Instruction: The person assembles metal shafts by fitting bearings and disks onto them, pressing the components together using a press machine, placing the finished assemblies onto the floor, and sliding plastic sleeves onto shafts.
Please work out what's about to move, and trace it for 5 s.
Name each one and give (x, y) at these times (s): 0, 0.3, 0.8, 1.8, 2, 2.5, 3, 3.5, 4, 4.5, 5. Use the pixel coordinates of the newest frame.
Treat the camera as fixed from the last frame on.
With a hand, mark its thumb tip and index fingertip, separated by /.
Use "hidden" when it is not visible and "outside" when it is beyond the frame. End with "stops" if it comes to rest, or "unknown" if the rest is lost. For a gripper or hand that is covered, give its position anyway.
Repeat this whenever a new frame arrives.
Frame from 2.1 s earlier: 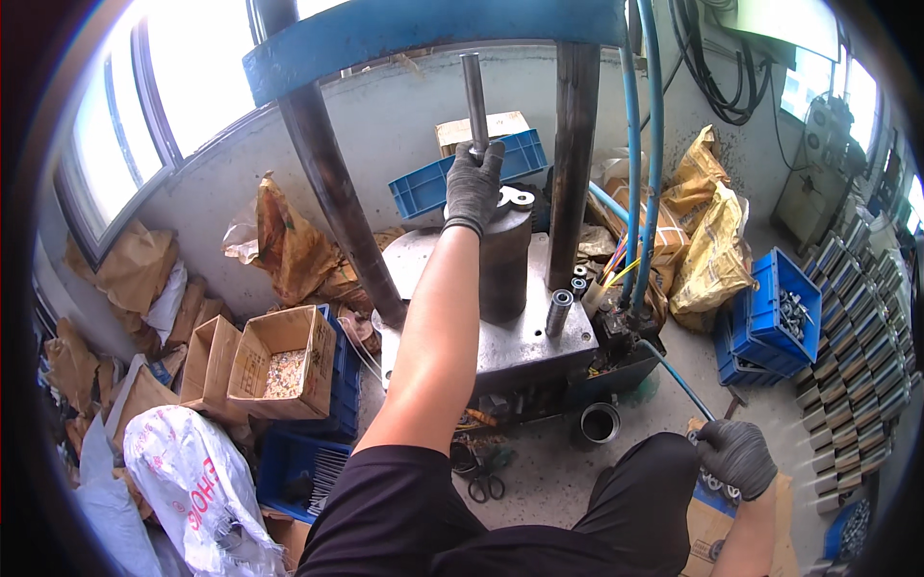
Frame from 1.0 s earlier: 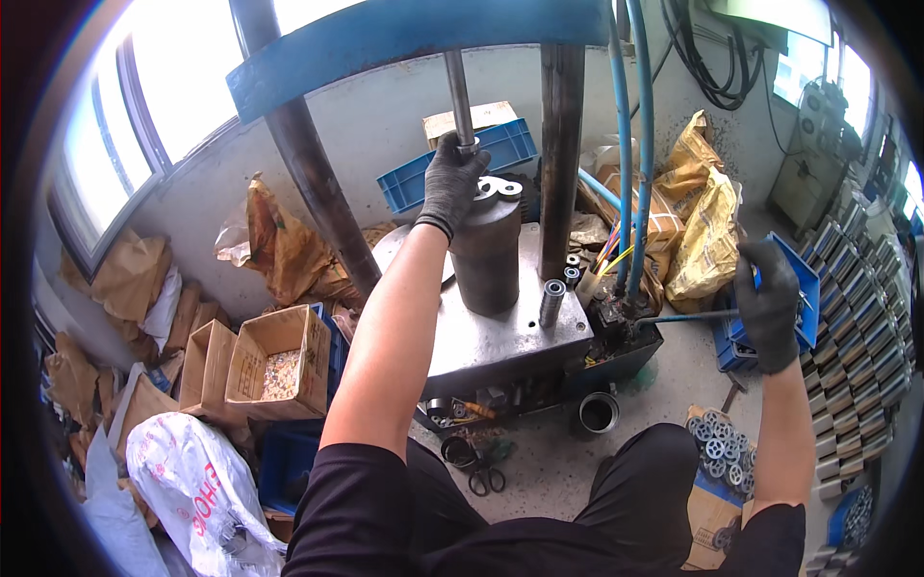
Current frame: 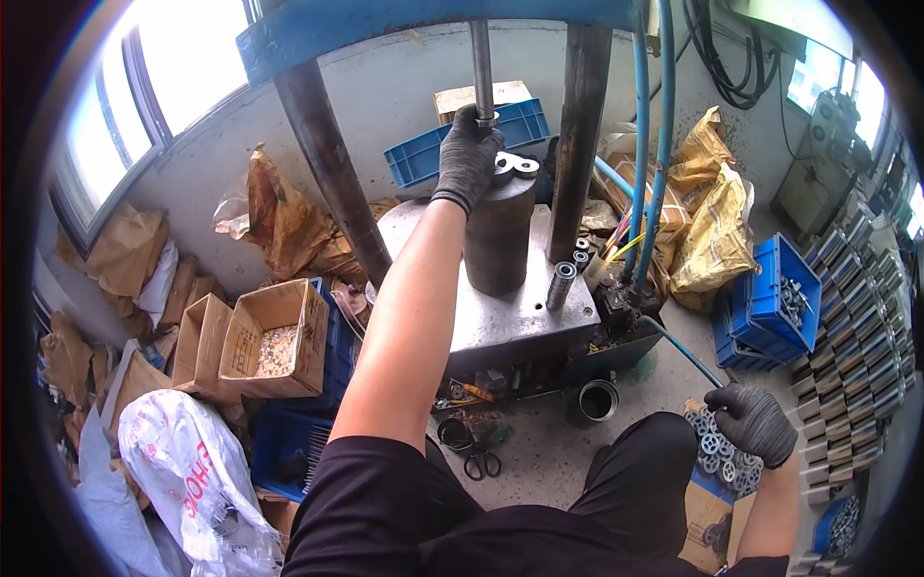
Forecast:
blue press lever with ball knob: (687, 355) (690, 359) (706, 298) (689, 355) (690, 366) (688, 367) (690, 357) (691, 359) (691, 359) (694, 337) (701, 273)
long steel pressing tube: (482, 68) (486, 69) (488, 71) (483, 71) (487, 71) (486, 79) stops
left hand: (498, 137)/(487, 115) (501, 134)/(491, 116) (516, 129)/(497, 118) (479, 118)/(490, 118) (479, 119)/(493, 115) (489, 119)/(496, 120) (493, 114)/(499, 125) (493, 116)/(499, 128) (493, 118)/(498, 130) (488, 119)/(494, 131) (492, 112)/(498, 126)
right hand: (719, 416)/(712, 401) (715, 427)/(711, 414) (759, 230)/(759, 211) (717, 416)/(712, 405) (710, 442)/(707, 434) (709, 442)/(709, 438) (715, 423)/(712, 410) (715, 430)/(709, 416) (716, 428)/(710, 415) (743, 341)/(741, 329) (726, 178)/(729, 174)

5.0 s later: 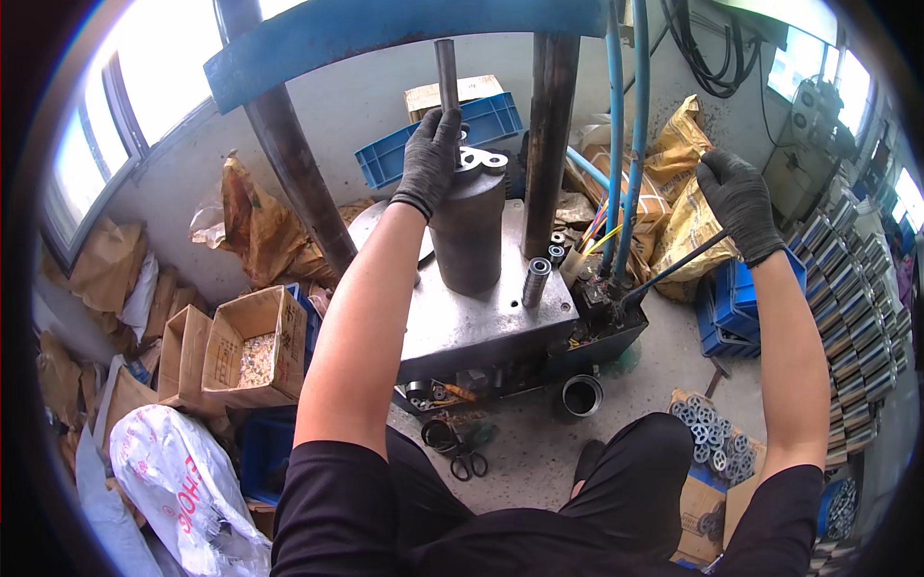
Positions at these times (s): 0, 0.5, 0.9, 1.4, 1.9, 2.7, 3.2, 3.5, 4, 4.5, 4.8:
blue press lever with ball knob: (679, 264) (676, 261) (689, 273) (686, 341) stops
translucent plastic sleeve: hidden hidden hidden (407, 263) (491, 353) (487, 354) (502, 303) (487, 293) (478, 298) (518, 332) (453, 383)
short stack of bearings: hidden hidden hidden (408, 263) (493, 353) (491, 355) (505, 303) (488, 300) (495, 294) (502, 287) (502, 287)
left hand: (454, 108)/(462, 123) (402, 117)/(406, 124) (409, 260)/(392, 252) (416, 264)/(398, 249) (488, 322)/(483, 322) (478, 304)/(481, 319) (466, 303)/(465, 304) (465, 303)/(464, 301) (428, 287)/(461, 290) (509, 339)/(494, 311) (440, 411)/(430, 372)
right hand: (701, 165)/(705, 161) (696, 170)/(704, 171) (719, 187)/(726, 190) (630, 419)/(632, 399) (475, 374)/(482, 340) (491, 359)/(469, 362) (499, 304)/(510, 273) (484, 301)/(484, 262) (493, 298)/(508, 256) (518, 355)/(510, 332) (512, 375)/(492, 342)

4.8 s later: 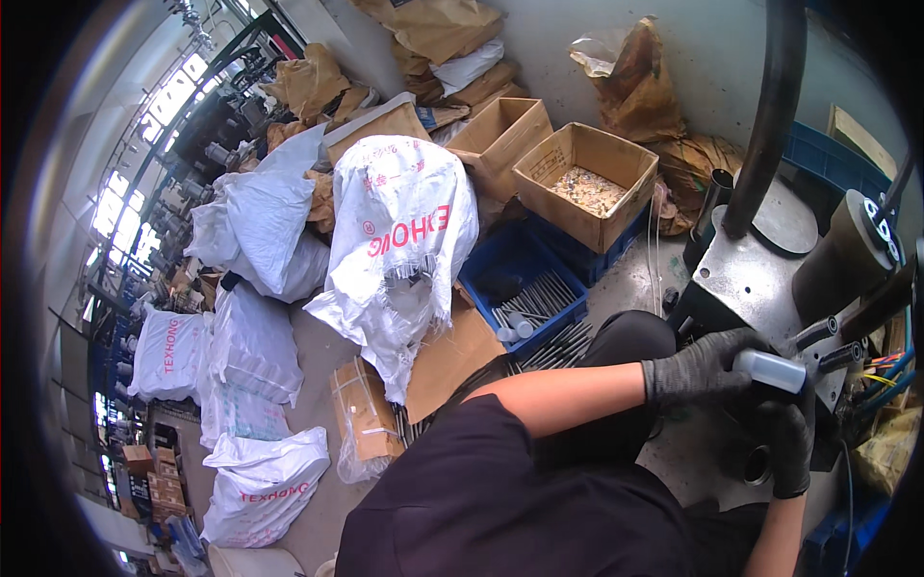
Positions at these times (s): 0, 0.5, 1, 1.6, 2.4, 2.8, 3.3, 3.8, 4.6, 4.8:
steel shaft with disk and bearings: (878, 228) (878, 228) (878, 228) (878, 228) (878, 228) (878, 228) (879, 218) (874, 216) (879, 206) (882, 200)
long steel pressing tube: (901, 179) (901, 179) (901, 179) (901, 179) (901, 179) (901, 179) hidden (895, 164) (852, 129) (856, 117)
left hand: (745, 380)/(760, 346) (415, 306)/(413, 309) (385, 287)/(379, 286) (537, 434)/(536, 429) (631, 299)/(636, 288) (852, 200)/(846, 174) (881, 212)/(877, 196) (876, 210)/(872, 193) (880, 186)/(872, 166) (883, 184)/(874, 170)
right hand: (796, 407)/(795, 368) (777, 455)/(778, 439) (764, 457)/(767, 442) (779, 447)/(784, 433) (815, 345)/(825, 323) (830, 332)/(834, 328) (864, 334)/(872, 326) (880, 245)/(881, 236) (877, 242)/(888, 228) (881, 247)/(887, 237)

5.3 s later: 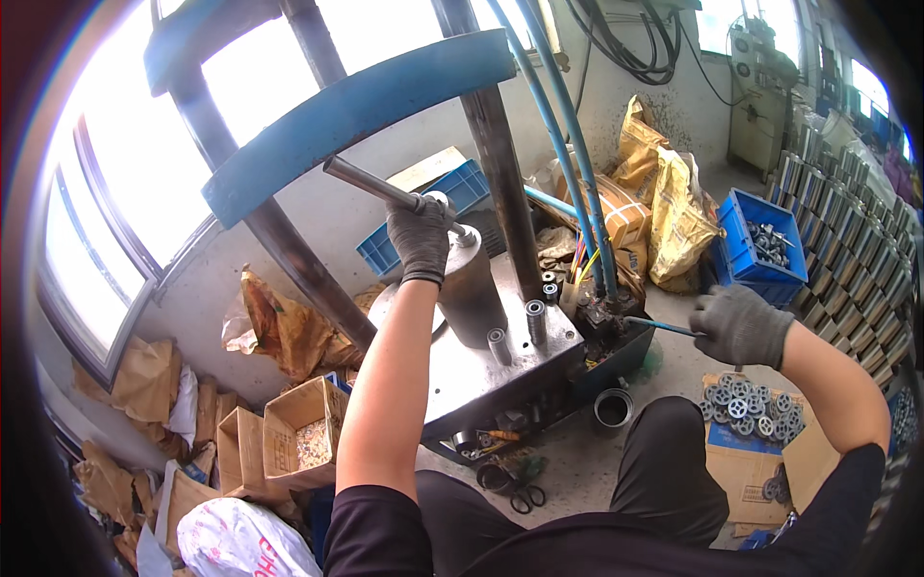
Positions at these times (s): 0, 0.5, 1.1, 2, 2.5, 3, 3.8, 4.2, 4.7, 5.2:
blue press lever with ball knob: (664, 326) (662, 287) (656, 267) (663, 300) (661, 326) (677, 352) (668, 334) (664, 286) (680, 344) (672, 341)
steel shaft with disk and bearings: (436, 213) (445, 211) (445, 206) (459, 200) (456, 200) (458, 199) (458, 199) (463, 197) (459, 199) (457, 201)
long steel pressing tube: (370, 183) (373, 184) (377, 163) (428, 124) stops
left hand: (435, 197)/(421, 198) (433, 199)/(421, 202) (439, 193)/(430, 187) (455, 175)/(444, 169) (459, 176)/(449, 169) (459, 174)/(449, 168) (459, 174)/(451, 169) (458, 173)/(449, 168) stops
right hand: (702, 342)/(701, 330) (660, 215)/(661, 203) (643, 182)/(649, 165) (678, 254)/(678, 235) (702, 362)/(692, 347) (713, 412)/(713, 407) (711, 374)/(706, 363) (673, 205)/(667, 180) (723, 397)/(714, 392) (713, 393)/(706, 384)

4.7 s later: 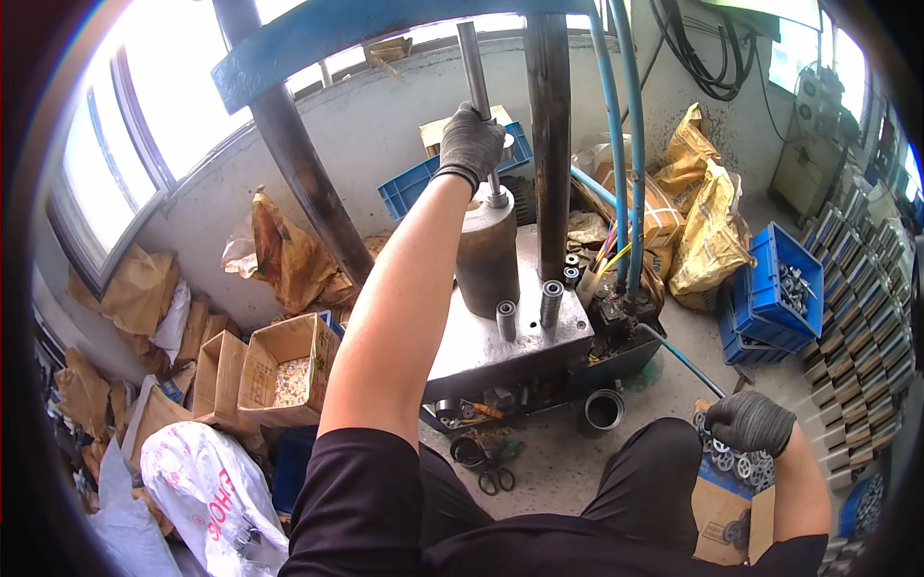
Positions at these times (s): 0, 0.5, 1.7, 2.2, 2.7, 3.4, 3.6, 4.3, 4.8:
blue press lever with ball knob: (686, 362) (679, 357) (682, 361) (678, 357) (676, 350) (685, 274) (694, 282) (689, 344) (697, 348)
steel shaft with disk and bearings: (492, 157) (489, 159) (490, 159) (487, 160) (489, 161) (485, 162) (506, 158) (492, 361) (482, 380)
long steel pressing tube: (474, 66) (471, 66) (471, 67) (468, 68) (471, 69) (464, 71) (477, 89) (462, 323) (462, 323)
left hand: (494, 132)/(479, 123) (495, 130)/(481, 124) (498, 134)/(479, 125) (493, 129)/(482, 125) (497, 132)/(480, 124) (493, 133)/(484, 127) (492, 140)/(482, 129) (470, 333)/(493, 330) (474, 345)/(501, 360)
right hand: (718, 429)/(710, 421) (711, 422)/(704, 410) (710, 426)/(705, 414) (710, 416)/(704, 404) (715, 402)/(710, 388) (703, 182)/(703, 173) (704, 186)/(704, 178) (734, 334)/(734, 320) (578, 428)/(584, 410)

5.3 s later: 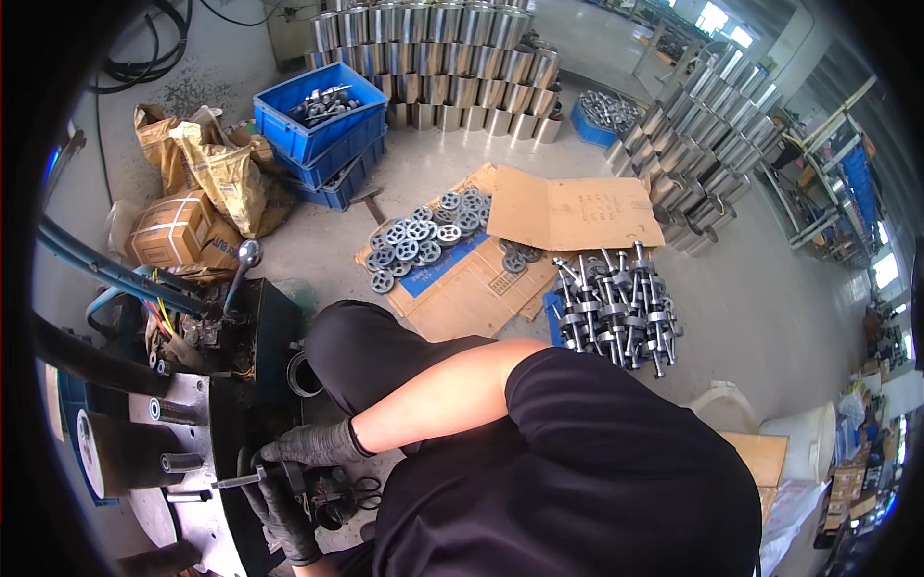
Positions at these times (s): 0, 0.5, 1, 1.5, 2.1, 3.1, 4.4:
steel shaft with disk and bearings: (274, 475) (436, 251) (681, 279) (680, 304) hidden hidden hidden
bare steel shaft: hidden hidden hidden hidden hidden (466, 559) (207, 470)
left hand: (257, 483)/(248, 453) (261, 466)/(254, 447) (290, 466)/(284, 449) (284, 466)/(276, 448) outside (465, 540)/(464, 541) (232, 491)/(236, 473)
right hand: (262, 450)/(271, 464) (457, 235)/(431, 230) (677, 259)/(672, 266) (656, 278)/(662, 274) (326, 243)/(318, 247) (303, 322)/(303, 319) (179, 403)/(161, 402)

